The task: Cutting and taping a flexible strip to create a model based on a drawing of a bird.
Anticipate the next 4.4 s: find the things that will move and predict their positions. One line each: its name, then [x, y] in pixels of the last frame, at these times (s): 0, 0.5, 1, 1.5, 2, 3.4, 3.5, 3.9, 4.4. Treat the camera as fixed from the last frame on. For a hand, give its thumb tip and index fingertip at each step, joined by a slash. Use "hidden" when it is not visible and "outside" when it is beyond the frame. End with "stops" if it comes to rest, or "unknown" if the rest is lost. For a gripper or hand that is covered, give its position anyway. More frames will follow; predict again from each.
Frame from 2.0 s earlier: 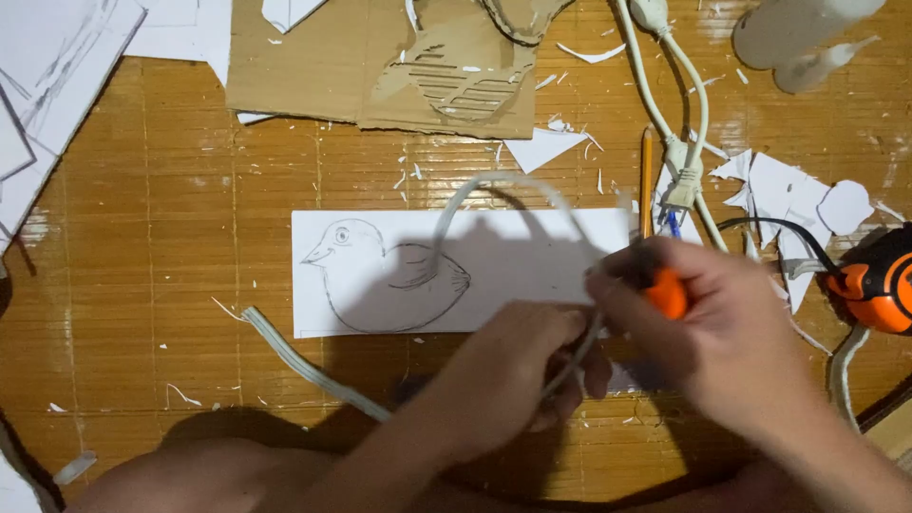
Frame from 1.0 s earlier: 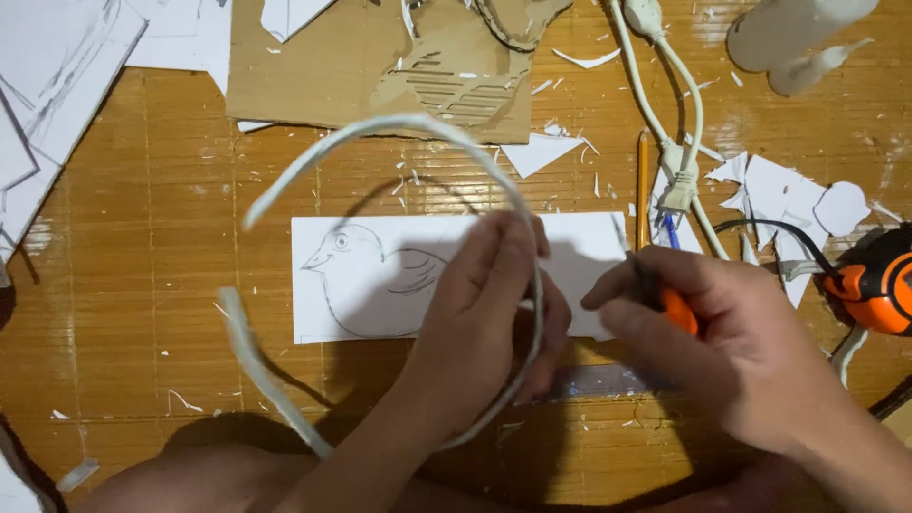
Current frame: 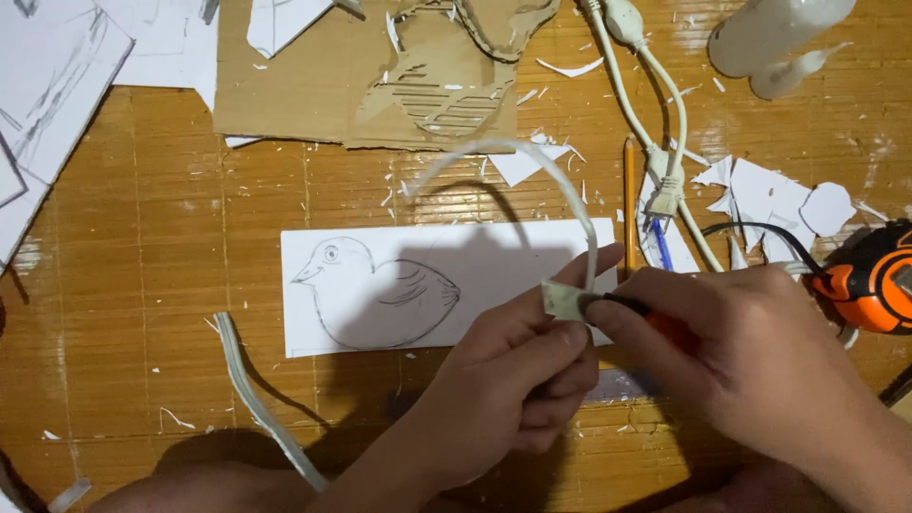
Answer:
long translucent flexible strip: [584, 313] [591, 290] [584, 283] [585, 285] [587, 284] [584, 289] stops
orange and black utility knife: [656, 322] [648, 333] [634, 325] stops
left hand: [575, 334]/[615, 263] [577, 328]/[607, 248] [584, 334]/[598, 238] [585, 333]/[601, 240] [588, 341]/[602, 251] [582, 352]/[594, 262] [580, 346]/[592, 257] [577, 339]/[585, 249] [579, 347]/[586, 256]
right hand: [620, 329]/[615, 314] [608, 343]/[574, 316] [606, 334]/[579, 318] [612, 340]/[592, 316] [613, 333]/[588, 310] [602, 335]/[586, 338] [604, 337]/[587, 324] [609, 335]/[596, 337] [605, 339]/[597, 352]

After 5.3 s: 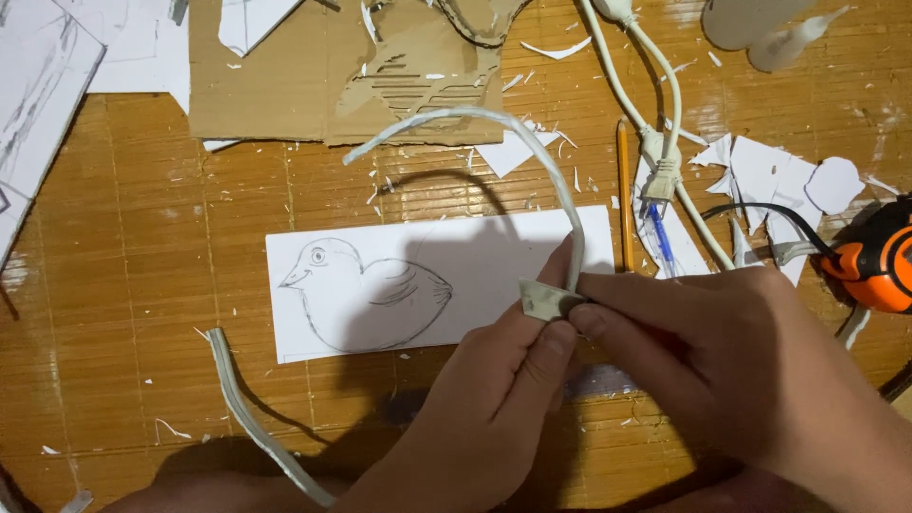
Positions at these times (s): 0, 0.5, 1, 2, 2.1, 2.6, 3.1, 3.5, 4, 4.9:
left hand: [564, 339]/[574, 255] [561, 337]/[576, 261] [556, 334]/[572, 263] [562, 343]/[575, 269] [564, 346]/[583, 271] [565, 336]/[584, 274] [560, 337]/[581, 266] [552, 329]/[577, 262] [556, 342]/[593, 274] [558, 347]/[583, 283]
right hand: [591, 327]/[578, 335] [593, 328]/[574, 308] [595, 328]/[576, 320] [595, 328]/[578, 327] [594, 329]/[579, 332] [603, 324]/[576, 310] [596, 330]/[578, 334] [593, 325]/[582, 331] [599, 337]/[576, 329] [604, 342]/[588, 344]

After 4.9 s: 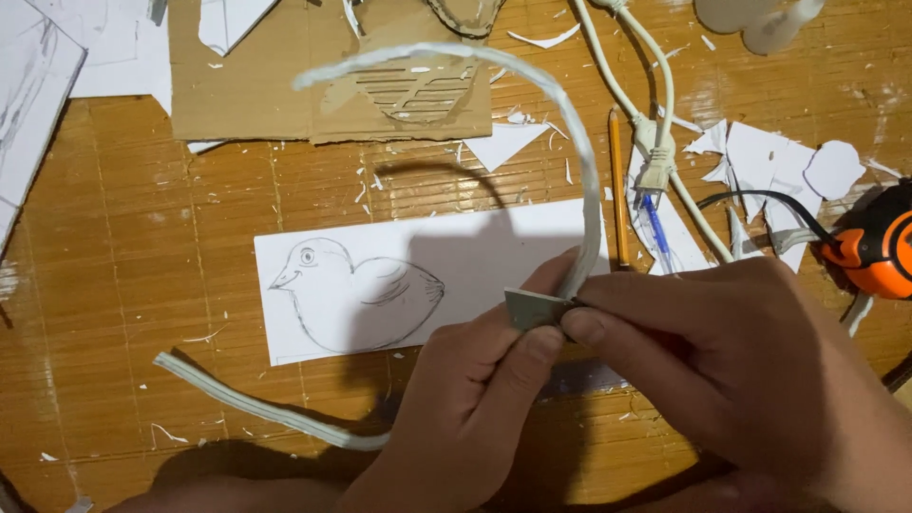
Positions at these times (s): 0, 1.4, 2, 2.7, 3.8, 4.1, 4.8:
left hand: [545, 344]/[573, 277] [550, 348]/[581, 293] [547, 352]/[571, 284] [550, 357]/[575, 281] [544, 345]/[576, 272] [547, 341]/[579, 265] [548, 346]/[578, 275]
right hand: [595, 337]/[579, 339] [595, 345]/[565, 335] [596, 342]/[591, 350] [601, 336]/[611, 371] [597, 331]/[597, 366] [603, 324]/[555, 303] [593, 330]/[574, 334]

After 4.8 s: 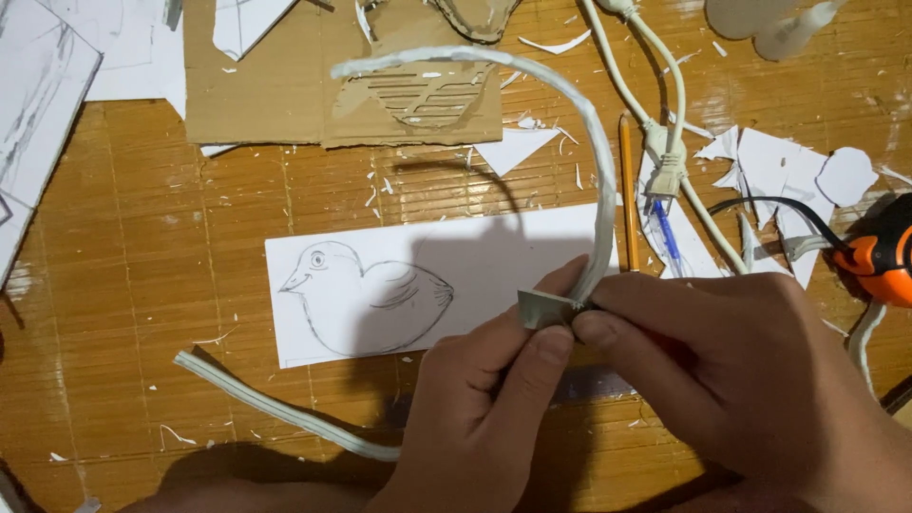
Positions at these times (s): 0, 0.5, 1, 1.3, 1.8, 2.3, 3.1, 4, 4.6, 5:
long translucent flexible strip: [581, 294] [582, 304] [579, 309] [577, 308] [573, 302] [574, 301] [578, 285] [571, 303] [593, 301] [582, 316]
orange and black utility knife: [633, 326] [634, 334] [635, 335] [635, 335] [638, 329] [636, 334] [656, 321] [682, 298] [679, 335] [723, 271]
left hand: [556, 350]/[586, 279] [555, 364]/[587, 289] [555, 363]/[583, 298] [558, 361]/[574, 300] [560, 359]/[567, 296] [545, 357]/[569, 296] [544, 350]/[558, 304] [539, 346]/[556, 310] [537, 356]/[554, 321] [539, 351]/[562, 323]
right hand: [600, 334]/[581, 338] [612, 352]/[604, 353] [608, 352]/[601, 347] [612, 354]/[594, 346] [612, 347]/[619, 362] [606, 349]/[584, 344] [607, 320]/[584, 343] [637, 296]/[632, 339] [621, 300]/[611, 315] [680, 275]/[659, 270]

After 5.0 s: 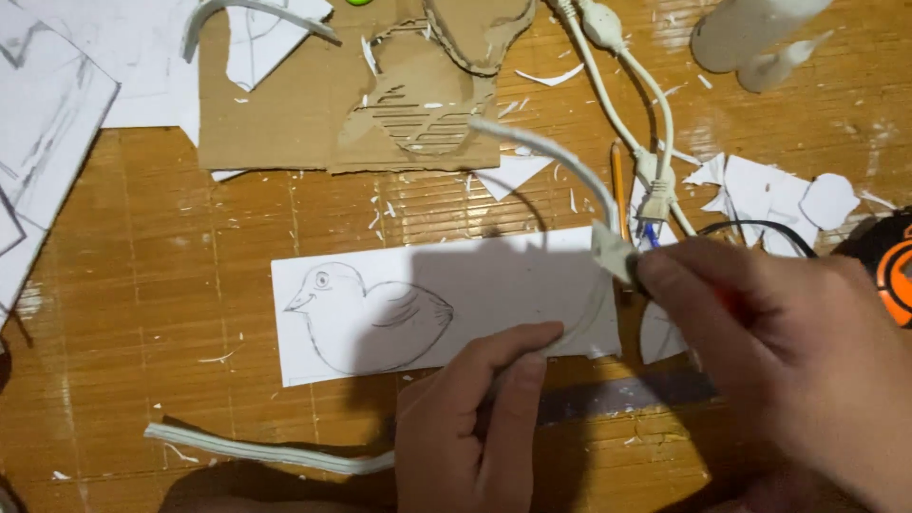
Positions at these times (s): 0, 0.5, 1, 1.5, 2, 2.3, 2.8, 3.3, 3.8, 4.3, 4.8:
long translucent flexible strip: [573, 333] [572, 330] [455, 284] [553, 299] [605, 327] [617, 358] [606, 358] [632, 415] [627, 414] [613, 431] [605, 435]
orange and black utility knife: [708, 289] [705, 297] [744, 262] [698, 286] [695, 284] [727, 273] [697, 279] [635, 317] [632, 303] stops
left hand: [532, 368]/[554, 339] [531, 363]/[553, 337] [443, 306]/[492, 271] [545, 327]/[567, 332] [601, 363]/[636, 368] [616, 417]/[655, 392] [605, 403]/[592, 417] [625, 456]/[609, 468] [617, 460]/[636, 481] [590, 428]/[638, 454] [588, 398]/[625, 494]
right hand: [668, 293]/[648, 288] [673, 292]/[635, 297] [741, 313]/[745, 270] [629, 285]/[594, 277] [614, 309]/[615, 307] [635, 291]/[639, 283] [605, 302]/[618, 306] [572, 346]/[584, 360] [579, 315]/[596, 355] [574, 310]/[594, 357] [569, 311]/[599, 356]

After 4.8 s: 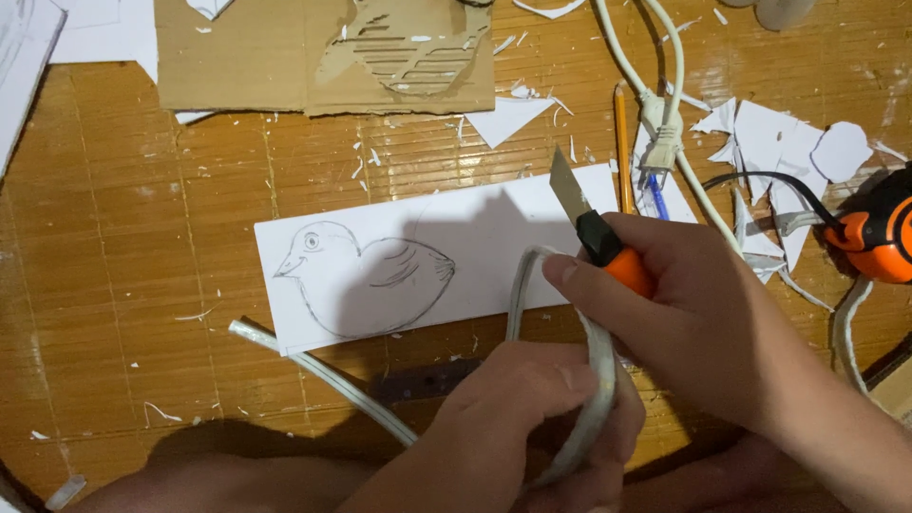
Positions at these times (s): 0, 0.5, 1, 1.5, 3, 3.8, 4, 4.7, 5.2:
long translucent flexible strip: [598, 399] [571, 375] [572, 346] [578, 352] [511, 270] [542, 357] [538, 351] [508, 308] [527, 312]
orange and black utility knife: [623, 265] [629, 243] [715, 371] [732, 385] [695, 340] [614, 293] [617, 299] [641, 345] [651, 366]
white board with bird drawing: [440, 258] [440, 258] [440, 258] [440, 258] [440, 258] [412, 278] [416, 303] [362, 310] [362, 310]
left hand: [582, 361]/[619, 457] [557, 336]/[596, 393] [559, 399]/[611, 366] [615, 410]/[579, 390] [527, 301]/[528, 355] [528, 285]/[585, 284] [512, 275]/[564, 280] [508, 321]/[518, 337] [524, 363]/[525, 264]
right hand: [563, 274]/[593, 320] [588, 261]/[602, 327] [678, 408]/[643, 425] [686, 414]/[645, 413] [637, 245]/[600, 308] [631, 319]/[573, 289] [602, 313]/[555, 285] [640, 364]/[573, 297] [599, 379]/[570, 287]

